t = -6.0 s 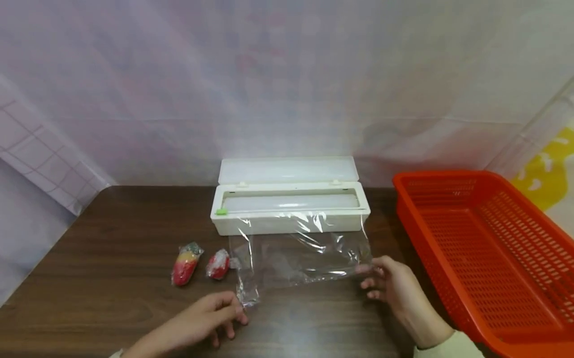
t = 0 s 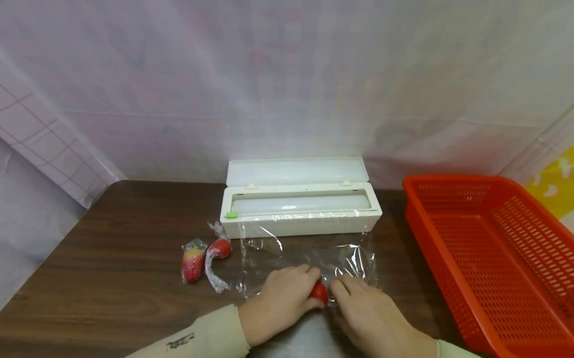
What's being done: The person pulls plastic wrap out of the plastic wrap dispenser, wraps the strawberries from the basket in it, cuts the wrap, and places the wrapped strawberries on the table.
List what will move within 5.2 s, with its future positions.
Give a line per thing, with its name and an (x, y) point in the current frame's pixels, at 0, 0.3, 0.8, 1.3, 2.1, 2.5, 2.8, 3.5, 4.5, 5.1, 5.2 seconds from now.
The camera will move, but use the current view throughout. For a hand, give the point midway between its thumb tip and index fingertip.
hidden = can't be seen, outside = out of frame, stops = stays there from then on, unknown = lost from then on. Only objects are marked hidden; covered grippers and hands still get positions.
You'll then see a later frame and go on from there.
red strawberry: (317, 293) (317, 295) (317, 297) (316, 299) (315, 303) (315, 300) (317, 296) (320, 286) (320, 279) (320, 275) (320, 274)
clear plastic wrap sheet: (309, 259) (310, 257) (311, 256) (311, 257) (310, 256) (310, 257) (310, 256) (309, 253) (310, 242) stops
left hand: (318, 295) (318, 291) (316, 295) (314, 302) (314, 302) (309, 304) (302, 313) (310, 294) (316, 274) stops
right hand: (331, 299) (323, 293) (318, 292) (313, 296) (318, 293) (319, 294) (315, 295) (318, 288) (319, 274) (317, 268) (316, 266)

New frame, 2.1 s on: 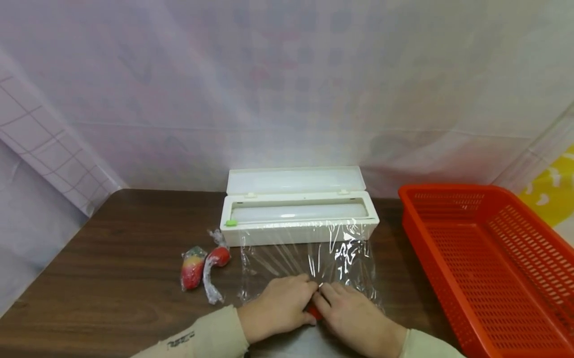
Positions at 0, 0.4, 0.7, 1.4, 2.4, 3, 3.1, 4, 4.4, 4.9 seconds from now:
red strawberry: (314, 310) (314, 308) (315, 303) (319, 293) (319, 286) (319, 283) (319, 281) (317, 271) (316, 267) (317, 260)
clear plastic wrap sheet: (309, 264) (308, 264) (309, 263) (307, 260) (309, 249) (309, 247) (308, 246) (311, 249) (308, 246) (307, 240)
left hand: (313, 309) (307, 311) (300, 320) (309, 302) (315, 281) (315, 283) (316, 281) (306, 271) (309, 263) (313, 262)
right hand: (316, 300) (318, 301) (314, 303) (317, 295) (318, 281) (315, 275) (315, 273) (310, 271) (311, 262) (313, 252)

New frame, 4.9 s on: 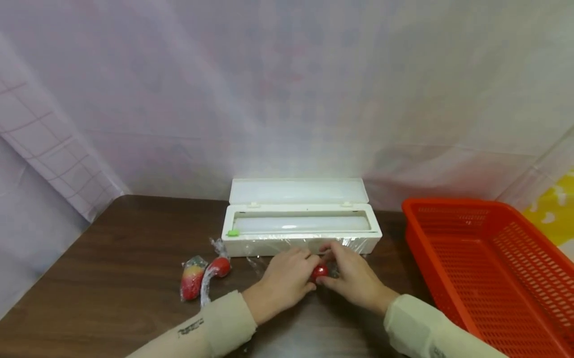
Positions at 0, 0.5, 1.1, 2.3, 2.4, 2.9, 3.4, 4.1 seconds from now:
red strawberry: (319, 272) (316, 267) (315, 262) hidden hidden (311, 254) (313, 257) (314, 261)
clear plastic wrap sheet: (309, 252) (313, 252) (310, 248) hidden hidden (300, 248) (301, 249) (295, 263)
left hand: (315, 274) (314, 267) (310, 258) (305, 248) (304, 252) (301, 263) (301, 270) (278, 269)
right hand: (316, 264) (314, 266) (314, 257) (301, 240) (301, 241) (302, 247) stops

